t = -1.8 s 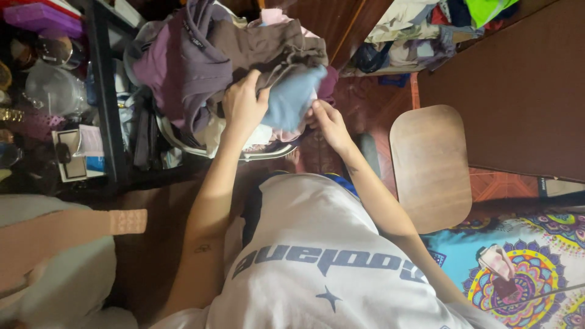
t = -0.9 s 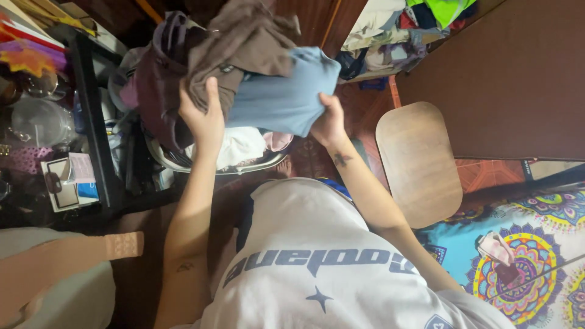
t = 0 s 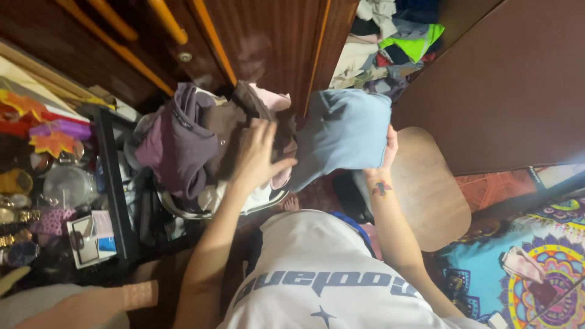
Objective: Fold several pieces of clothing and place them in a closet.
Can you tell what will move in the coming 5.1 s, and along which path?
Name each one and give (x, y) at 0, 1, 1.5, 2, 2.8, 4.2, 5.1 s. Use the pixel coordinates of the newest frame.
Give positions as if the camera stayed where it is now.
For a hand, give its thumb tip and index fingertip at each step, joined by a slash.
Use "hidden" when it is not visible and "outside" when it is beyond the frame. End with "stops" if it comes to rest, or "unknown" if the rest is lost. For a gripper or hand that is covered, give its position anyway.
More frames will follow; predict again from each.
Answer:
light blue tank top: (343, 131) (507, 165) (575, 191) (573, 201) (501, 174) (462, 192) (578, 170)
brown garment: (233, 126) (273, 160) (273, 160) (273, 160) (273, 160) hidden hidden
left hand: (293, 160)/(274, 123) (538, 150)/(535, 149) (575, 218)/outside (518, 167)/(516, 162) (456, 167)/(463, 166) (459, 159)/(469, 142) (540, 157)/(556, 158)
right hand: (390, 124)/(373, 107) (509, 200)/(516, 191) outside/(581, 187) outside (494, 238)/(491, 225) (493, 201)/(493, 197) (582, 234)/(581, 229)

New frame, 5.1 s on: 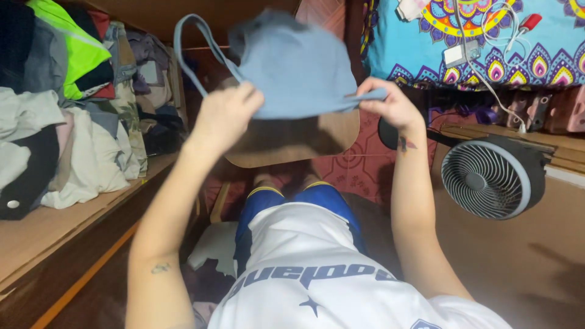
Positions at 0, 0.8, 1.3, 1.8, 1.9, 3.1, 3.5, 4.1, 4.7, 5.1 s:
light blue tank top: (292, 73) (287, 105) (287, 104) (287, 112) (286, 116) (283, 126) (291, 148) (288, 124) (286, 124) (290, 112)
left hand: (248, 114)/(255, 104) (241, 112)/(237, 107) (256, 110)/(241, 106) (255, 130)/(254, 126) (256, 133)/(253, 129) (260, 154)/(265, 138) (272, 171)/(272, 159) (271, 119)/(266, 103) (285, 121)/(270, 99) (288, 106)/(293, 99)
right hand: (361, 107)/(358, 101) (336, 113)/(332, 113) (327, 124)/(321, 126) (327, 152)/(323, 146) (324, 158)/(322, 153) (308, 163)/(301, 146) (329, 167)/(323, 160) (325, 117)/(331, 111) (293, 138)/(287, 136) (306, 112)/(305, 96)

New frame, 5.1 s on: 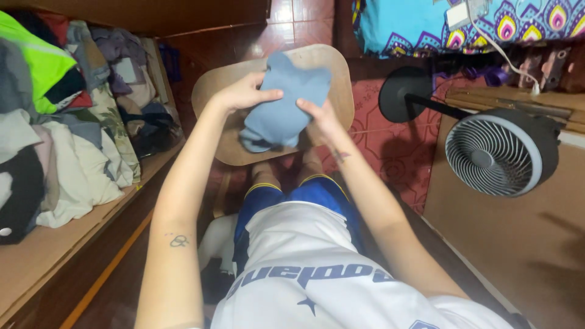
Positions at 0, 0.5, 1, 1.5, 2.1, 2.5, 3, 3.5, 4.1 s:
light blue tank top: (285, 102) (289, 65) (290, 96) (286, 71) (287, 63) (277, 88) (284, 122) (278, 147) (152, 222)
left hand: (282, 97)/(287, 88) (279, 103)/(277, 87) (276, 101)/(273, 90) (278, 82)/(254, 65) (260, 96)/(264, 93) (283, 129)/(288, 124) (270, 123)/(275, 114) (242, 138)/(247, 120) (170, 195)/(118, 144)
right hand: (302, 100)/(300, 83) (297, 102)/(296, 88) (299, 111)/(296, 100) (293, 81)/(308, 63) (288, 98)/(287, 75) (301, 89)/(295, 87) (303, 157)/(323, 121) (295, 141)/(293, 122) (139, 194)/(102, 164)

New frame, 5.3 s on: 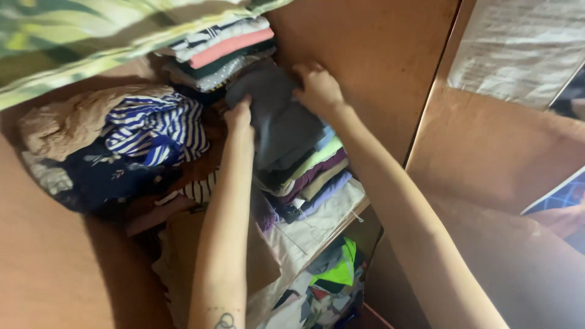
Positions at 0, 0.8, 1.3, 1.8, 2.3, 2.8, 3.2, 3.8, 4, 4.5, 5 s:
light blue tank top: (279, 114) (287, 59) (277, 87) (277, 98) (236, 131) hidden hidden hidden hidden hidden hidden
left hand: (247, 91)/(240, 100) (273, 28)/(263, 5) (268, 75)/(238, 71) (265, 95)/(252, 85) (271, 193)/(247, 175) outside outside outside outside outside outside
right hand: (290, 92)/(292, 65) (308, 38)/(301, 27) (291, 67)/(300, 34) (275, 86)/(270, 80) (302, 196)/(296, 182) outside outside outside outside outside outside

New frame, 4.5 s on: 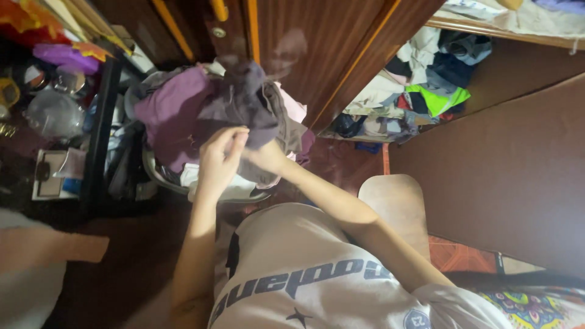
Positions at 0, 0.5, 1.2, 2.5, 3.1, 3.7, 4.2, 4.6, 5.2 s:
brown garment: (287, 131) (287, 131) (287, 131) (262, 115) (247, 147) (235, 172) (235, 172) hidden hidden
dark gray-purple garment: (239, 105) (241, 100) (311, 90) (301, 96) (302, 135) (303, 172) stops
mauve ribbed top: (175, 114) (175, 114) (175, 114) (192, 120) (239, 105) (439, 241) (511, 309) (552, 325) (541, 296)
left hand: (238, 133)/(234, 127) (238, 150)/(205, 126) (221, 145)/(205, 126) (164, 118)/(156, 113) (218, 137)/(190, 99) (441, 225)/(439, 213) (550, 316)/(553, 305) outside outside
right hand: (233, 157)/(233, 129) (257, 88)/(239, 84) (361, 47)/(337, 33) (257, 129)/(276, 89) (321, 121)/(291, 108) (461, 248)/(460, 226) (522, 312)/(539, 306) outside outside

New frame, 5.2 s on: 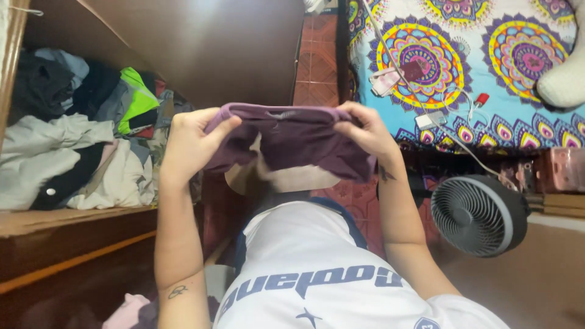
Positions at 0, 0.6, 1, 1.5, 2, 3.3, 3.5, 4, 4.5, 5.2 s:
mauve ribbed top: (292, 139) (319, 145) (262, 131) (241, 139) (269, 138) (293, 150) (291, 149) (296, 150) (302, 150) (301, 158)
left hand: (238, 123)/(233, 113) (310, 106)/(323, 123) (217, 93)/(245, 91) (176, 113)/(201, 106) (197, 120)/(207, 116) (244, 176)/(239, 172) (238, 170)/(234, 166) (252, 179)/(247, 176) (264, 178)/(262, 172) (267, 175)/(258, 170)
right hand: (334, 130)/(332, 122) (366, 109)/(316, 107) (350, 151)/(305, 154) (324, 133)/(312, 129) (349, 112)/(338, 110) (350, 167)/(348, 158) (348, 171)/(345, 165) (356, 165)/(355, 162) (363, 161)/(367, 161) (321, 164)/(319, 156)

